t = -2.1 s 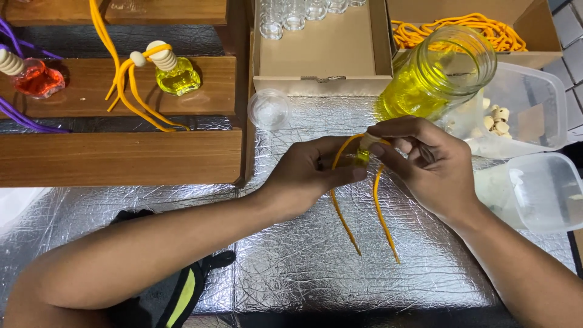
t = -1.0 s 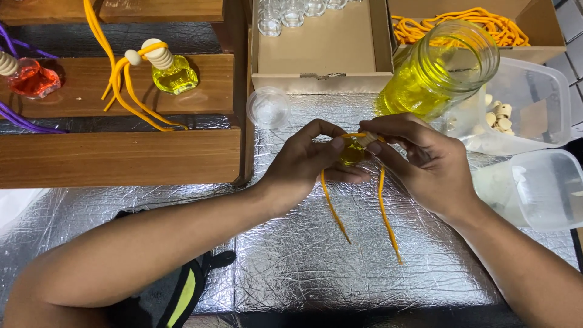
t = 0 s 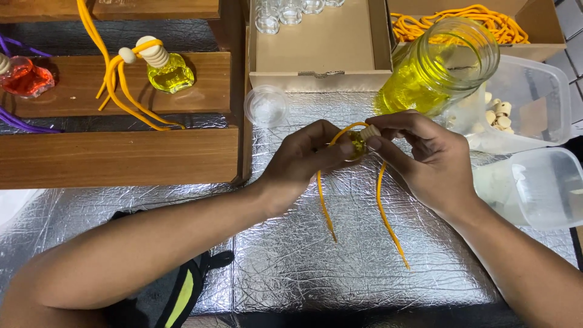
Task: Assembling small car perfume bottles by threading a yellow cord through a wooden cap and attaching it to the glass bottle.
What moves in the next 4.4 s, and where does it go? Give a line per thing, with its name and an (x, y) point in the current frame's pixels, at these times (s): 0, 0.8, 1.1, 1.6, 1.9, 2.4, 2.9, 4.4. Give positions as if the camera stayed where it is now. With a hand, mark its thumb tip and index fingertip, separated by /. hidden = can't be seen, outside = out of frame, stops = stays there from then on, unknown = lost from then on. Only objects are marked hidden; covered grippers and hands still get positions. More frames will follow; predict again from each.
small glass bottle of yellow perfume: (353, 147) (350, 141) (352, 139) (359, 159) (355, 159) (353, 159) (364, 158) (354, 170)
ribbed wooden bottle cap: (370, 135) (370, 134) (371, 133) (369, 141) (364, 144) (365, 146) (371, 139) (367, 157)
yellow cord: (359, 125) (357, 125) (359, 122) (355, 139) (351, 146) (353, 139) (358, 136) (353, 158)
left hand: (350, 149)/(349, 145) (348, 146)/(346, 135) (350, 149)/(351, 128) (362, 173)/(359, 152) (362, 174)/(350, 155) (364, 177)/(343, 161) (361, 171)/(351, 151) (371, 187)/(352, 174)
right hand: (372, 144)/(372, 123) (372, 145)/(372, 122) (372, 142)/(372, 122) (371, 150)/(366, 125) (368, 154)/(363, 137) (364, 158)/(361, 141) (373, 149)/(364, 137) (368, 165)/(368, 154)

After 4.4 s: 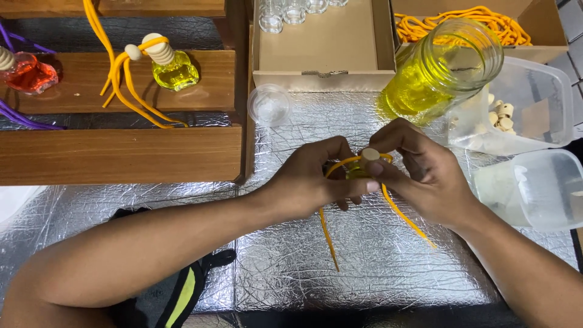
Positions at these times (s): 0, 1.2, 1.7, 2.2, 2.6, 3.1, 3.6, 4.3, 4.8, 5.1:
small glass bottle of yellow perfume: (357, 170) (353, 173) (358, 160) (355, 152) stops
ribbed wooden bottle cap: (370, 158) (367, 164) (373, 147) (365, 141) (367, 147) stops
yellow cord: (355, 159) (352, 162) (359, 147) (351, 142) (353, 145) (352, 144) (352, 144) (388, 152) (369, 159) (368, 162)
left hand: (374, 187)/(354, 174) (366, 189)/(343, 181) (370, 177)/(354, 159) (338, 204)/(360, 216) (337, 240)/(349, 239) (348, 246)/(358, 237) (355, 234)/(352, 227) (362, 166)/(377, 155) (361, 160)/(365, 149) (363, 162)/(362, 151)
right hand: (370, 165)/(371, 154) (364, 173)/(364, 158) (373, 157)/(368, 143) (367, 151)/(361, 137) (367, 153)/(364, 133) (392, 179)/(391, 180) (381, 210)/(373, 206) (371, 234)/(376, 228) (380, 168)/(385, 163) (373, 170)/(377, 169)

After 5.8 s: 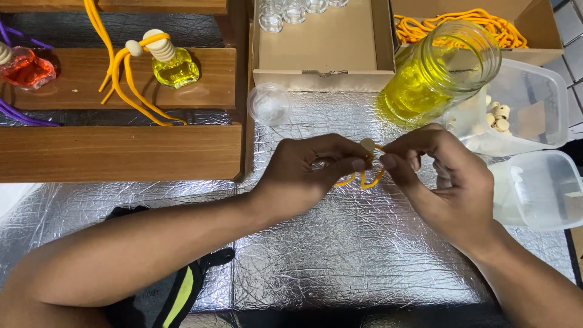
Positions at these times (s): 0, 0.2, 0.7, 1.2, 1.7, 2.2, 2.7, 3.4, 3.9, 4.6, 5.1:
yellow cord: (366, 183) (360, 184) (359, 183) (357, 183) (366, 184) (387, 153) (379, 159) (367, 169) (375, 166) (380, 147) (368, 181)
small wooden bead: hidden hidden hidden hidden hidden hidden hidden hidden (554, 46) (365, 178) hidden
left hand: (364, 165)/(369, 157) (366, 169)/(372, 160) (367, 167)/(367, 134) (366, 171)/(369, 132) (367, 178)/(374, 165) (367, 180)/(369, 171) (359, 168)/(364, 162) (351, 168)/(354, 162) (360, 171)/(363, 165) (363, 180)/(359, 181) (362, 171)/(372, 158)
right hand: (388, 158)/(389, 150) (379, 167)/(382, 160) (379, 166)/(381, 151) (377, 170)/(382, 161) (383, 170)/(391, 162) (466, 153)/(466, 146) (532, 116)/(530, 107) (467, 126)/(458, 123) (535, 70)/(538, 60) (378, 190)/(367, 176) (381, 170)/(379, 167)

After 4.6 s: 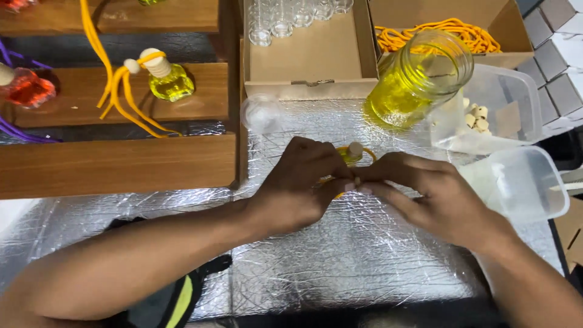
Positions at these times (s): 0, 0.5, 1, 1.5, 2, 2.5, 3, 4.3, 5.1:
small glass bottle of yellow perfume: (347, 156) (347, 156) (347, 156) (347, 156) (347, 156) (347, 156) (360, 161) (367, 162) (363, 173)
ribbed wooden bottle cap: (355, 149) (355, 149) (355, 149) (355, 149) (355, 149) (355, 149) (361, 149) (365, 150) (360, 166)
yellow cord: (369, 152) (359, 184) (370, 153) (400, 168) (446, 183) (343, 177) (333, 178) (347, 151) (334, 160)
small wooden bead: (356, 181) hidden hidden hidden (365, 165) (345, 152) (348, 160) (336, 151) (343, 163)
left hand: (354, 184)/(351, 185) (353, 176)/(362, 162) (362, 185)/(367, 175) (358, 175)/(362, 169) (359, 172)/(363, 164) (341, 154)/(347, 144) (306, 141)/(327, 133) (332, 149)/(334, 151) (339, 170)/(330, 171)
right hand: (369, 192)/(358, 179) (371, 173)/(369, 171) (379, 171)/(378, 172) (464, 171)/(464, 165) (532, 205)/(505, 208) (361, 176)/(363, 144) (364, 168)/(361, 149) (366, 168)/(361, 154) (367, 187)/(361, 173)

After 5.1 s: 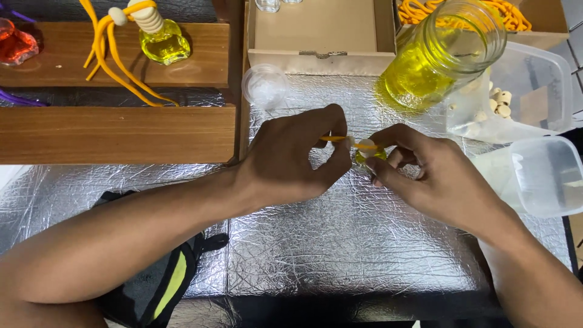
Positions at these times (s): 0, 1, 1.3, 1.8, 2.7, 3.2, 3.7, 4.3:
small glass bottle of yellow perfume: (369, 156) (372, 140) (375, 135) (375, 137) (377, 133) (370, 136) (358, 137) (362, 138)
ribbed wooden bottle cap: (367, 147) (374, 128) (379, 121) (377, 124) (379, 122) (365, 128) (365, 123) (370, 124)
yellow cord: (339, 138) (353, 131) (343, 120) (327, 131) (371, 119) (338, 128) (359, 119) (365, 117)
small wooden bead: (350, 141) (358, 130) (354, 118) (355, 125) (361, 122) (349, 129) (350, 121) (355, 121)
left hand: (345, 149)/(334, 150) (343, 127)/(342, 136) (332, 116)/(331, 127) (352, 128)/(344, 130) (353, 124)/(356, 132) (346, 133)/(354, 126) (339, 124)/(340, 127) (345, 122)/(356, 127)
right hand: (373, 170)/(367, 155) (373, 149)/(375, 135) (373, 142)/(377, 133) (372, 148)/(366, 129) (375, 143)/(375, 122) (363, 147)/(361, 124) (367, 151)/(356, 132) (367, 148)/(354, 125)

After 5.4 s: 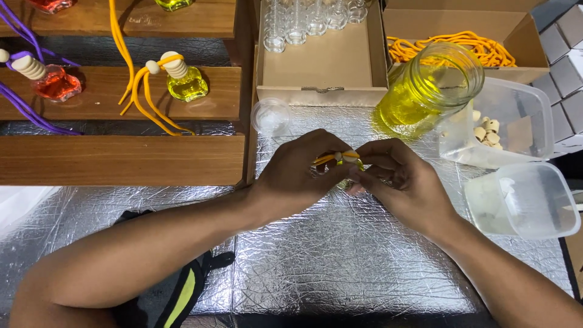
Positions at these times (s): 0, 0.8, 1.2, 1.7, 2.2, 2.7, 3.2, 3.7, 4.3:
small glass bottle of yellow perfume: (349, 175) (349, 175) (346, 183) (363, 162) (357, 164) (361, 152) (355, 149) (351, 144) (339, 125)
ribbed wooden bottle cap: (351, 158) (353, 158) (351, 166) (363, 143) (364, 147) (365, 140) (361, 141) (356, 135) (341, 110)
yellow cord: (327, 159) (326, 157) (324, 166) (329, 148) (327, 155) (332, 139) (330, 131) (310, 134) (303, 108)
small wooden bead: (339, 157) (340, 156) (338, 165) (351, 144) (352, 148) (354, 137) (351, 136) (345, 133) (331, 105)
left hand: (348, 167)/(349, 152) (349, 164)/(354, 155) (349, 172)/(355, 161) (337, 154)/(342, 145) (340, 154)/(347, 149) (329, 145)/(343, 140) (332, 167)/(348, 161) (347, 199)/(346, 147) (336, 178)/(329, 121)
right hand: (358, 181)/(358, 153) (358, 183)/(362, 154) (357, 190)/(359, 159) (375, 162)/(371, 140) (369, 170)/(361, 144) (373, 156)/(371, 135) (360, 159)/(364, 143) (365, 154)/(365, 137) (364, 147)/(352, 120)

